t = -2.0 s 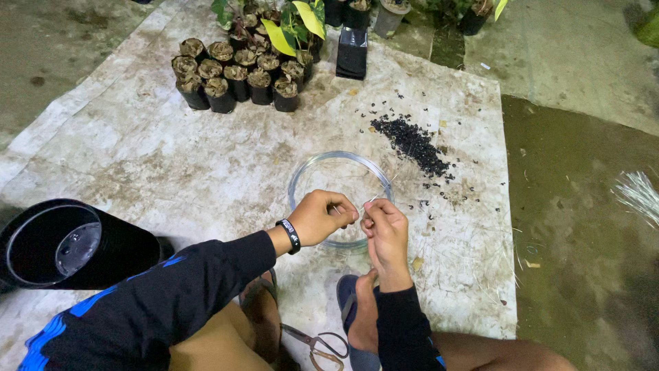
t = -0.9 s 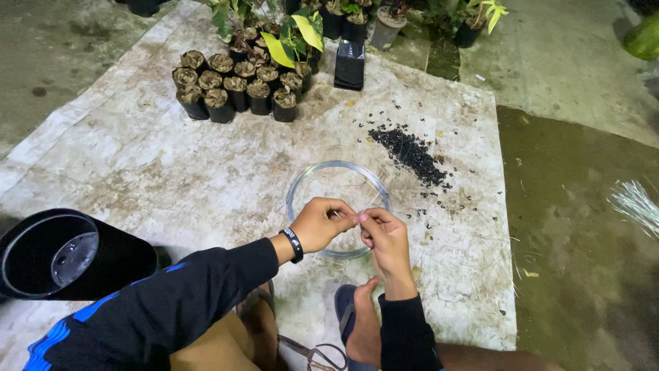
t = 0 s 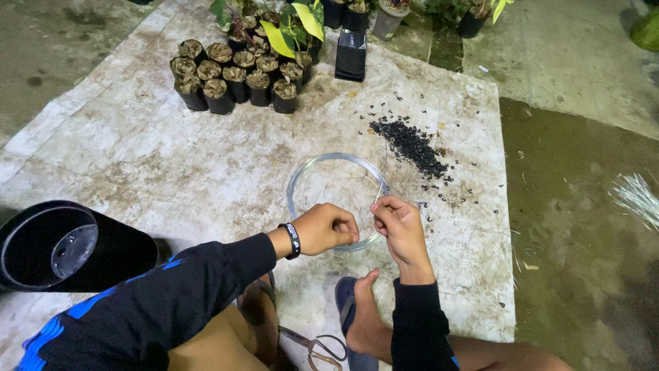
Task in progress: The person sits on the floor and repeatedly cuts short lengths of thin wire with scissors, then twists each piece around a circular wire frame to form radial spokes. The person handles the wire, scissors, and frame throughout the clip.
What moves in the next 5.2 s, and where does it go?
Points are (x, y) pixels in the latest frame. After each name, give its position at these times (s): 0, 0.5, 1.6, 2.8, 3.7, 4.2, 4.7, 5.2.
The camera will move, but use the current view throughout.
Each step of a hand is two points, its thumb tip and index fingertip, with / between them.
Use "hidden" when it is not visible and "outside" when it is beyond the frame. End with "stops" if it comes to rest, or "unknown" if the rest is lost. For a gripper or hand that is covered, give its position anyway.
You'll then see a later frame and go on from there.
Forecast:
small bunch of thin silver wires: (368, 217) (367, 216) (350, 207) (349, 209) (349, 215) (340, 232) (349, 244) (355, 252)
left hand: (355, 240)/(355, 237) (353, 235)/(353, 235) (348, 202)/(349, 202) (348, 204)/(348, 204) (349, 216)/(350, 200) (334, 235)/(329, 239) (333, 232)/(330, 236) (341, 250)/(336, 253)
right hand: (374, 207)/(374, 208) (370, 205)/(371, 206) (351, 214)/(349, 214) (351, 215)/(347, 216) (345, 224)/(345, 226) (341, 239)/(343, 237) (371, 248)/(374, 243) (388, 268)/(392, 269)

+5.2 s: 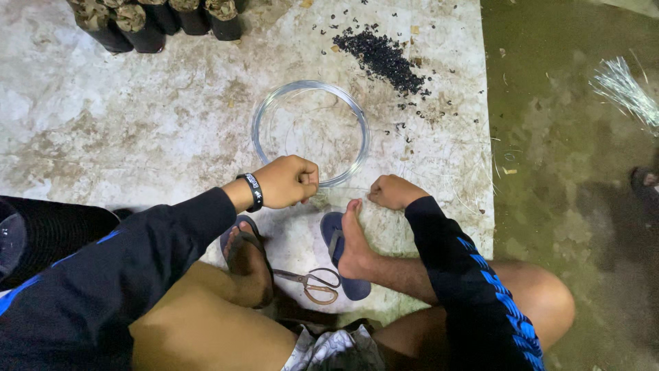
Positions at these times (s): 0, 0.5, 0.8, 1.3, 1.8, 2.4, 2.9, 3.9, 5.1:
metal scissors: (309, 281) (309, 281) (302, 281) (306, 280) (329, 266) (331, 260) (333, 245) (332, 241) (322, 224)
small bunch of thin silver wires: (329, 190) (324, 193) (319, 192) (320, 190) (323, 195) (325, 203) (327, 206) (327, 203) (321, 195)
left hand: (314, 189)/(309, 194) (312, 190)/(309, 193) (308, 192)/(303, 198) (311, 192)/(308, 192) (314, 196)/(310, 196) (318, 205)/(315, 205) (317, 210)/(315, 208) (319, 209)/(316, 208) (317, 198)/(314, 199)
right hand: (370, 199)/(374, 199) (348, 268)/(363, 259) (308, 292)/(312, 271) (309, 289)/(315, 273) (324, 274)/(326, 272) (324, 276)/(322, 255) (318, 258)/(324, 246) (322, 260)/(320, 243) (316, 229)/(314, 233)

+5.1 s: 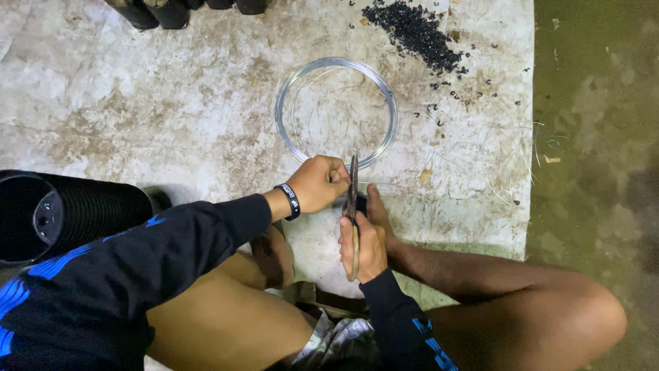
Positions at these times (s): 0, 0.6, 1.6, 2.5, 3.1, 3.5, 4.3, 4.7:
metal scissors: (352, 216) (351, 221) (349, 214) (327, 256) stops
small bunch of thin silver wires: (349, 182) (348, 186) (347, 176) (351, 157) (364, 164) (364, 166) (359, 161) (356, 151)
single thin silver wire strand: hidden hidden hidden hidden hidden hidden (378, 161) (411, 143)
left hand: (345, 186)/(342, 186) (344, 189)/(341, 189) (344, 180)/(341, 179) (360, 162)/(356, 158) (365, 170)/(362, 165) (365, 172)/(362, 167) (364, 166)/(361, 164) (363, 155)/(357, 155)
right hand: (343, 218)/(341, 222) (340, 223)/(339, 230) (340, 213)/(339, 224) (329, 219)/(333, 219) (374, 169)/(378, 162) (378, 170)/(380, 171) (390, 167)/(387, 164) (455, 139)/(451, 144)

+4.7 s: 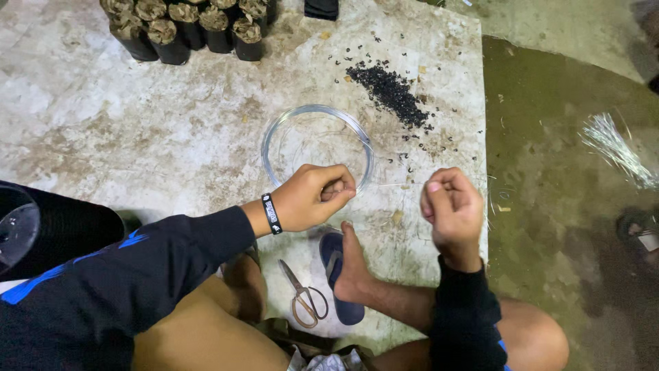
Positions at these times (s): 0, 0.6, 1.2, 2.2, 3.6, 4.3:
small bunch of thin silver wires: (347, 190) (333, 185) (324, 175) (316, 180) (338, 124) (312, 127)
single thin silver wire strand: (393, 185) (560, 174) hidden hidden hidden hidden
left hand: (353, 194)/(348, 194) (343, 187)/(338, 186) (327, 176)/(323, 181) (317, 167)/(320, 172) (317, 128)/(314, 124) (309, 130)/(308, 126)
right hand: (431, 184)/(428, 189) outside (570, 159)/(566, 161) (397, 203)/(394, 198) (366, 120)/(364, 110) (507, 65)/(513, 64)

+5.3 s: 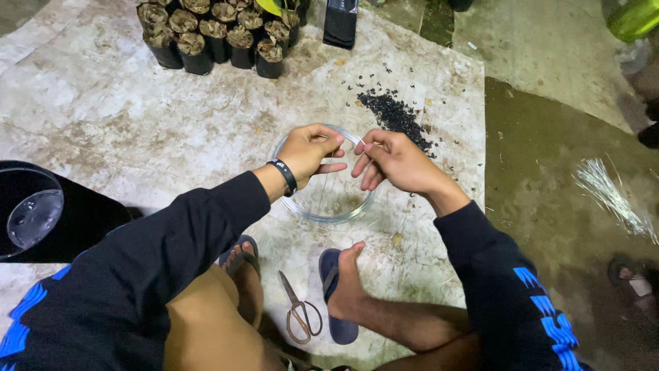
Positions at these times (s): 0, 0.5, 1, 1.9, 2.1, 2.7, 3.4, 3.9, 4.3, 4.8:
small bunch of thin silver wires: (348, 144) (335, 143) (339, 160) (368, 192) (361, 177) (355, 182) (365, 184) stops
left hand: (339, 139)/(340, 139) (324, 124)/(327, 124) (332, 161)/(330, 163) (349, 192)/(366, 188) (344, 186)/(357, 181) (347, 187)/(354, 175) (350, 189)/(349, 186) (350, 193)/(346, 191) (349, 188)/(346, 186) (354, 192)/(352, 194)
right hand: (365, 144)/(358, 155) (349, 151)/(344, 148) (410, 119)/(404, 109) (310, 182)/(305, 161) (333, 180)/(330, 160) (361, 184)/(356, 185) (396, 178)/(390, 178) (403, 174)/(396, 175) (394, 178)/(396, 173) (385, 180)/(392, 173)

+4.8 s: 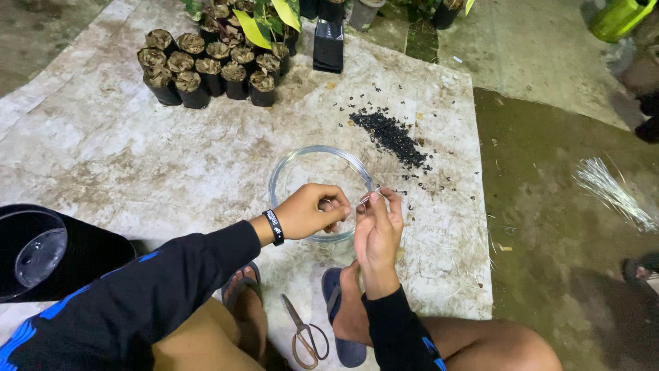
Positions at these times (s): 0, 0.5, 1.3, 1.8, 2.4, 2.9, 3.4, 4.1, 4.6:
right hand: (376, 198)/(384, 190) (360, 203)/(369, 192) (362, 202)/(367, 194) (360, 202)/(360, 193) (356, 204)/(355, 203) (360, 203)/(360, 196) (357, 204)/(357, 197) (356, 208)/(356, 208) (353, 207)/(352, 209)

